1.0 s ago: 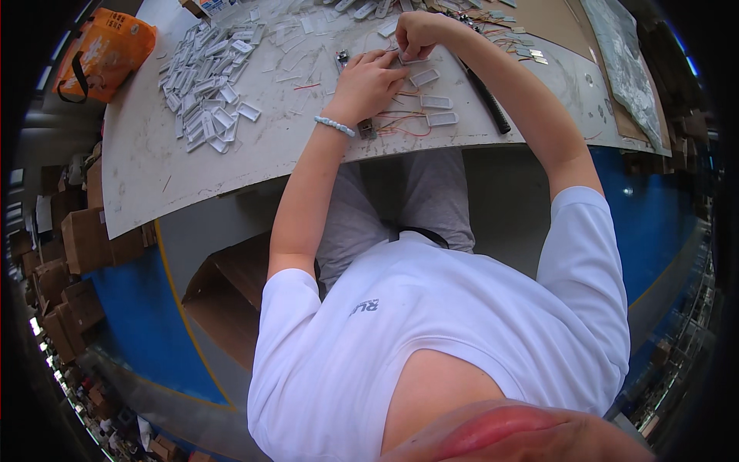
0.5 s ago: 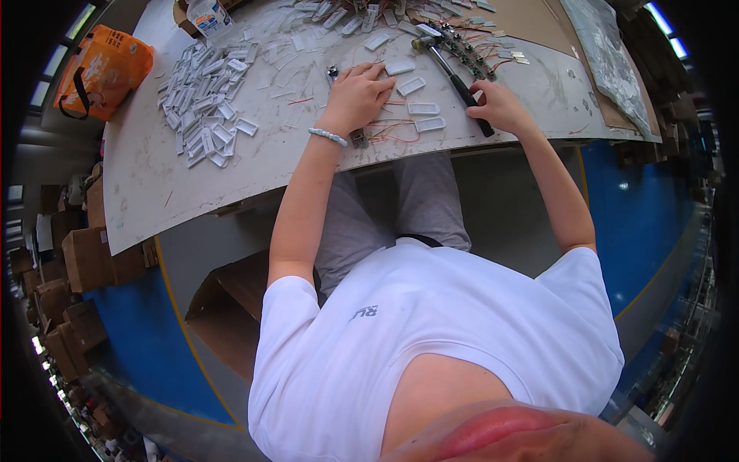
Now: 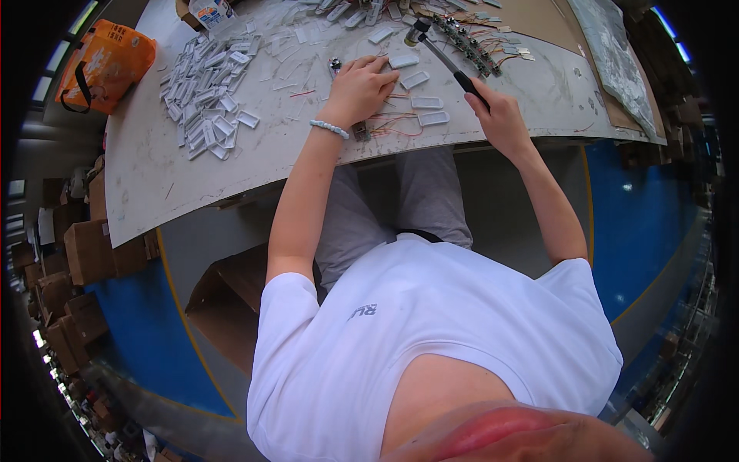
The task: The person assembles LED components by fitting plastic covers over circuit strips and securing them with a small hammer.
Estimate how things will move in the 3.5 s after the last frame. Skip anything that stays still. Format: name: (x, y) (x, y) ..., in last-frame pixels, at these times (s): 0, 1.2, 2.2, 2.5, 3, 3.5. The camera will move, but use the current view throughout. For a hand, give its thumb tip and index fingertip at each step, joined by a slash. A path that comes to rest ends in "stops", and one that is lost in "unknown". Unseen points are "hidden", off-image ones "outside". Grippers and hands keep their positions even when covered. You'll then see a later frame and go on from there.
small black-handled hammer: (449, 66) (467, 75) stops
green circuit strip with wires: (464, 50) (464, 50) (489, 34) outside (329, 79) (315, 77)
green circuit strip with wires: (475, 46) (475, 46) (495, 33) outside (414, 63) (414, 63)
left hand: (391, 84)/(395, 73) (309, 130)/(308, 113) (312, 135)/(313, 120) (321, 133)/(322, 118) (237, 123)/(227, 110) (316, 123)/(304, 93)
right hand: (468, 96)/(469, 87) (341, 110)/(342, 88) (485, 28)/(482, 26) outside (330, 84)/(330, 63) (303, 117)/(292, 85)

